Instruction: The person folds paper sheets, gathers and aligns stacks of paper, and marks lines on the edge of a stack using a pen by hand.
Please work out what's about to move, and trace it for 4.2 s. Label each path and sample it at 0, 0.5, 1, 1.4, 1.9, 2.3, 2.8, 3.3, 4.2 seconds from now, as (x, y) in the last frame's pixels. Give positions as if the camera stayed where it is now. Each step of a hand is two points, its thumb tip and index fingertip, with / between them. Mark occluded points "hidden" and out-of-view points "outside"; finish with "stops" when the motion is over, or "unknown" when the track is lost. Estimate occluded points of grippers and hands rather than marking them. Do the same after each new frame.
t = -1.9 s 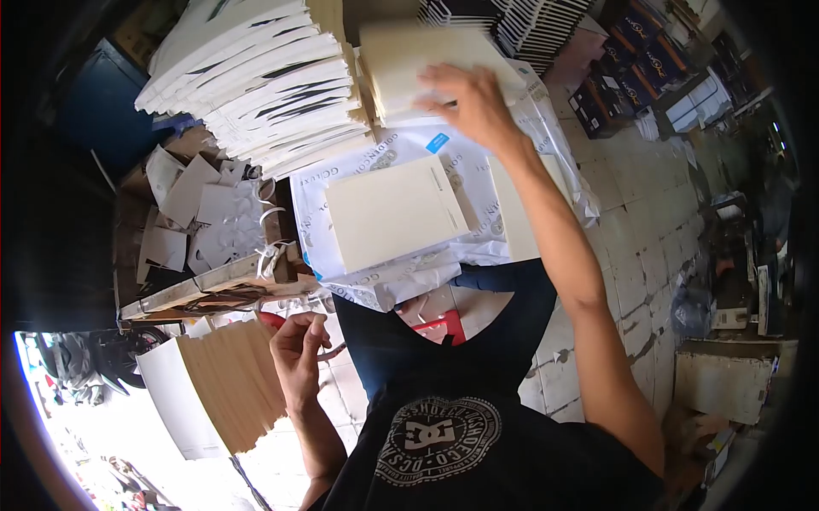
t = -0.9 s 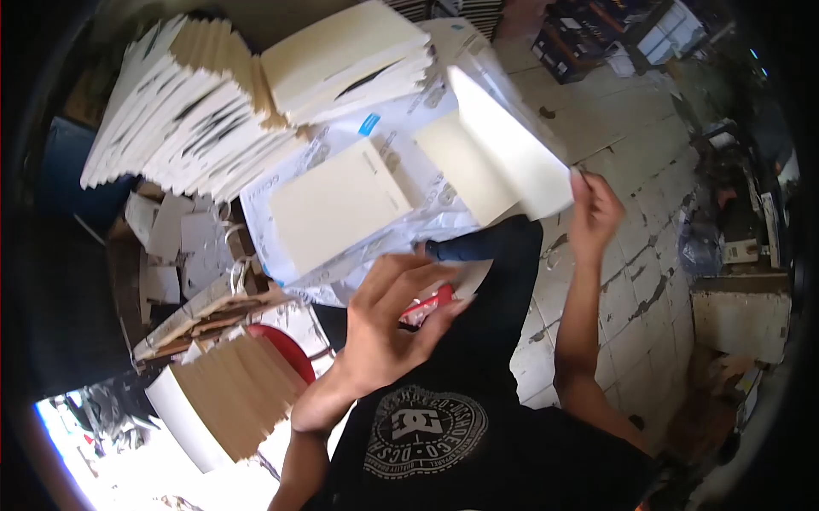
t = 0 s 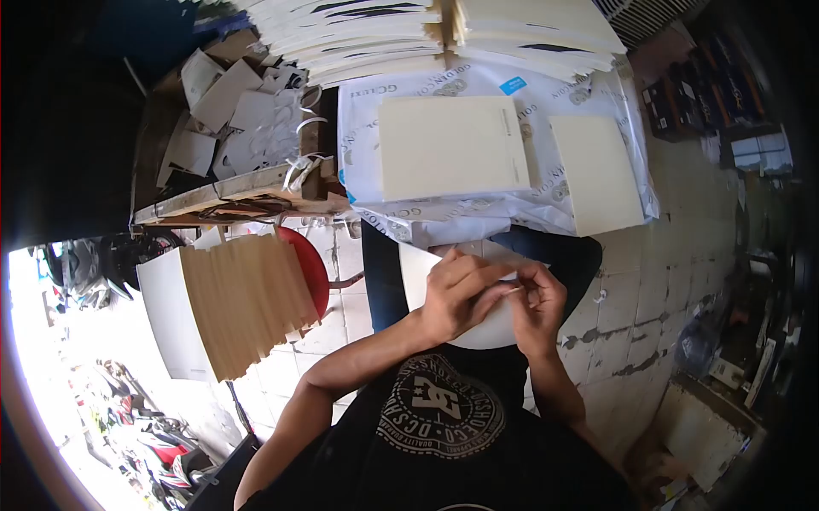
folded cream paper sheet: (461, 304) (643, 215) (462, 137) (453, 138) (450, 142) (453, 140) (453, 142) (452, 144) (461, 141)
left hand: (509, 290)/(509, 270) (256, 138)/(244, 136) (388, 208)/(377, 199) (385, 204)/(380, 196) (384, 198)/(378, 195) (388, 194)/(387, 210) (392, 193)/(390, 211) stops
right hand: (509, 283)/(508, 273) (697, 325)/(714, 305) (538, 169)/(538, 161) (523, 169)/(524, 160) (519, 172)/(519, 160) (520, 172)/(518, 168) (522, 172)/(530, 178) (520, 173)/(530, 181) (487, 210)/(521, 164)

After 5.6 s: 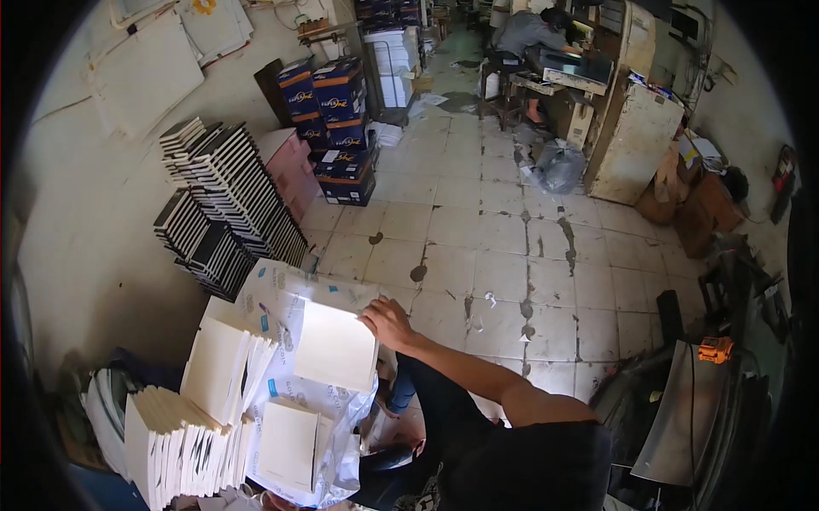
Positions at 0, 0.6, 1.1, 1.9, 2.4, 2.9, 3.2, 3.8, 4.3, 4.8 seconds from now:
folded cream paper sheet: (337, 345) (391, 458) (393, 475) (296, 343) (272, 447) (282, 450) stops
left hand: (264, 479)/(253, 477) (351, 443)/(344, 437) (357, 457)/(352, 451) (314, 460)/(284, 450) (274, 487)/(281, 483) (280, 484)/(295, 495) stops
right hand: (361, 318)/(368, 316) (376, 434)/(367, 424) (359, 456)/(356, 451) (359, 344)/(354, 334) (301, 428)/(306, 423) (303, 430)/(312, 419) (303, 432)/(314, 421) (302, 432)/(314, 420) (305, 432)/(314, 419) (315, 438)/(302, 432)

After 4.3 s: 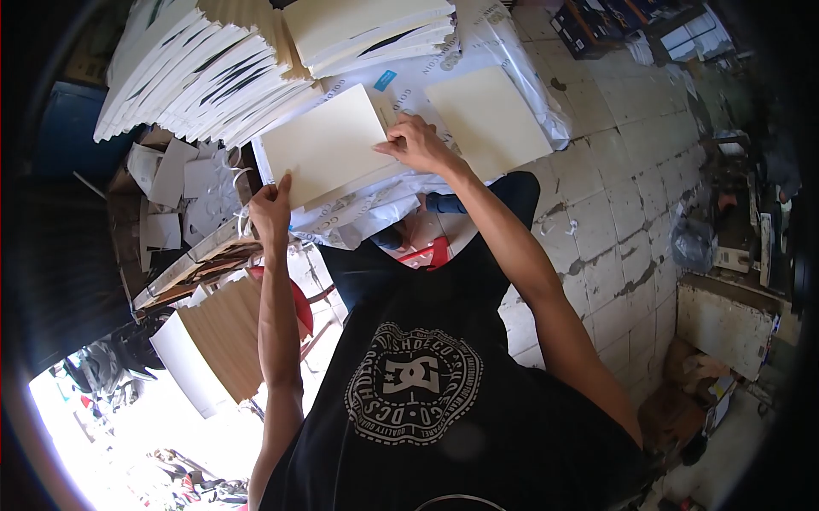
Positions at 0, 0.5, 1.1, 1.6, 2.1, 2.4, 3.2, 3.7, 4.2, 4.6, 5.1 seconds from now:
cream paper book block with small print: (330, 155) (330, 155) (330, 155) (330, 155) (330, 155) (330, 155) (331, 170) (143, 96) hidden (372, 9) (358, 5)
folded cream paper sheet: (325, 144) (323, 147) (320, 150) (320, 150) (320, 148) (320, 148) (325, 167) (339, 106) (357, 46) (373, 4) outside
left hand: (289, 175)/(284, 197) (289, 174)/(282, 196) (288, 208)/(276, 200) (290, 211)/(285, 211) (362, 201)/(333, 162) (333, 223)/(296, 193) (347, 204)/(338, 174) (62, 194)/(90, 151) unknown
right hand: (377, 151)/(400, 148) (384, 167)/(378, 148) (381, 170)/(375, 148) (381, 171)/(375, 149) (382, 177)/(372, 144) (383, 187)/(373, 153) (453, 199)/(463, 174) (458, 209)/(465, 188) (471, 213)/(477, 195) (510, 208)/(520, 193) (549, 140)/(553, 144)

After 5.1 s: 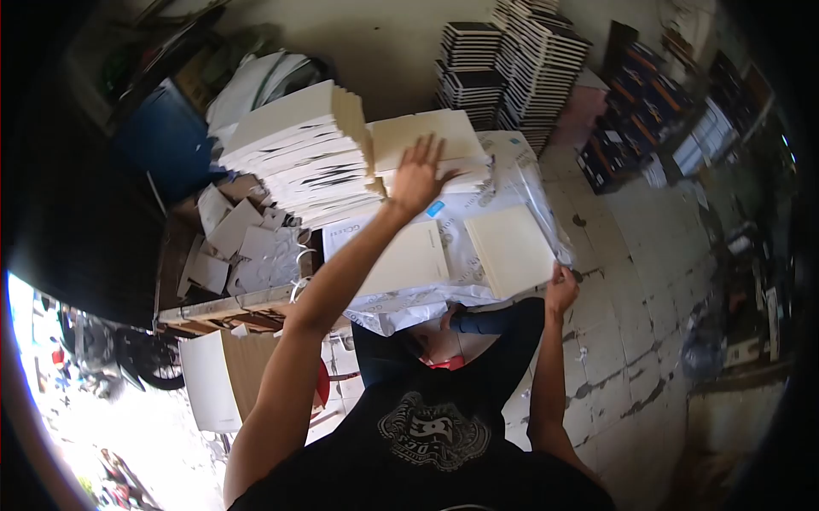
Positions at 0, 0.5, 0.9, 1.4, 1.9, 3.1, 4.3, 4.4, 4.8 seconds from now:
folded cream paper sheet: (514, 249) (475, 323) (447, 327) (440, 335) (472, 321) (521, 261) (421, 310) (426, 331) (412, 341)
thick cream paper book block: (279, 118) (279, 118) (279, 118) (279, 118) (279, 118) (265, 98) (275, 120) stops
left hand: (458, 171)/(441, 139) (502, 292)/(498, 283) (469, 304)/(469, 293) (473, 305)/(471, 297) (308, 57)/(298, 71) (264, 27)/(264, 42) (490, 298)/(489, 274) (483, 311)/(483, 292) (454, 326)/(456, 317)
right hand: (554, 264)/(558, 268) (528, 298)/(523, 294) (487, 302)/(484, 299) (483, 308)/(480, 303) (528, 299)/(528, 303) (577, 260)/(577, 273) (499, 293)/(498, 288) (490, 305)/(489, 302) (470, 317)/(470, 319)

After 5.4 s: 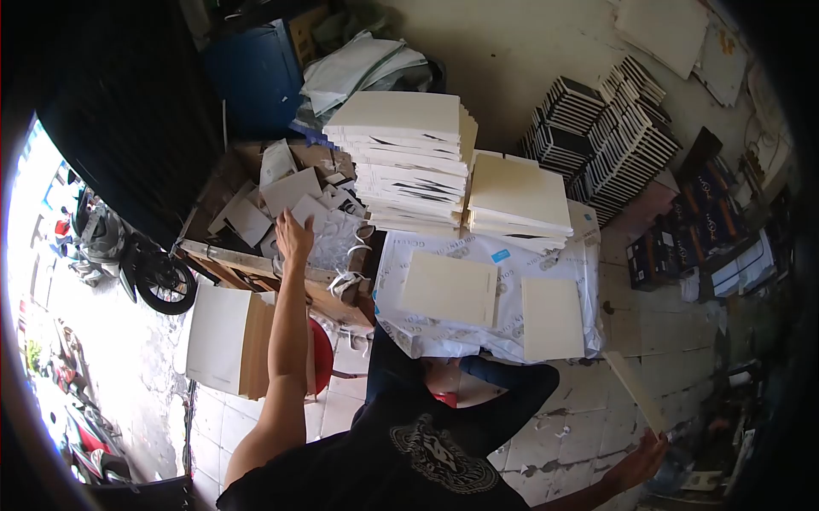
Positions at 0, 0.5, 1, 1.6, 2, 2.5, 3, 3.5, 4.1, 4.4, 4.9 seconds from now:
folded cream paper sheet: (636, 392) (633, 390) (632, 395) (626, 384) (627, 397) (568, 348) (527, 315) (583, 310) (550, 319) stops
thick cream paper book block: (395, 111) (406, 114) (392, 103) (293, 53) (461, 143) (505, 280) (451, 210) (444, 184) (469, 309) (487, 340) (477, 351)
left hand: (306, 215)/(288, 208) (401, 153)/(399, 118) (379, 114)/(368, 103) (257, 73)/(262, 51) (380, 138)/(369, 126) (454, 252)/(454, 250) (419, 202)/(413, 170) (410, 208)/(391, 155) (433, 302)/(435, 289) (431, 291)/(450, 287) (439, 309)/(452, 311)
right hand: (657, 437)/(657, 433) (641, 443)/(646, 436) (646, 453)/(642, 439) (641, 438)/(633, 430) (606, 426)/(629, 420) (561, 337)/(566, 330) (560, 322)/(561, 320) (552, 352)/(554, 354) (540, 343)/(512, 331) (535, 353)/(527, 337) (525, 377)/(505, 357)

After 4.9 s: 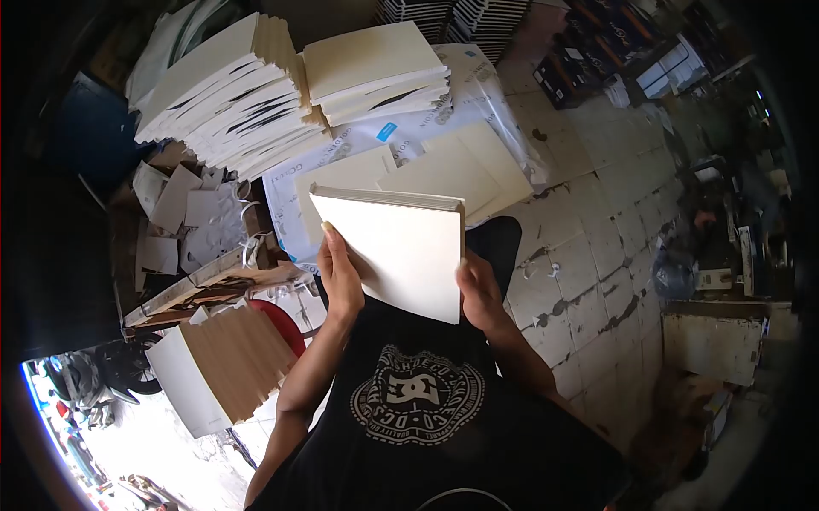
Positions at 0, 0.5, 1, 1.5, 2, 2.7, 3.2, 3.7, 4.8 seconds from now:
thick cream paper book block: (394, 253) (398, 258) (371, 269) (400, 251) (392, 252) (409, 273) (408, 287) (408, 299) (431, 251)
left hand: (327, 230)/(349, 222) (333, 230)/(355, 222) (351, 234)/(379, 233) (343, 228)/(368, 233) (334, 231)/(354, 226) (332, 285)/(340, 263) (346, 278)/(336, 268) (340, 250)/(335, 255) (376, 286)/(379, 285)
right hand: (458, 263)/(426, 246) (443, 281)/(423, 260) (448, 226)/(426, 233) (438, 236)/(420, 237) (439, 256)/(427, 237) (474, 275)/(468, 250) (476, 258)/(466, 242) (465, 243)/(455, 233) (532, 206)/(515, 201)

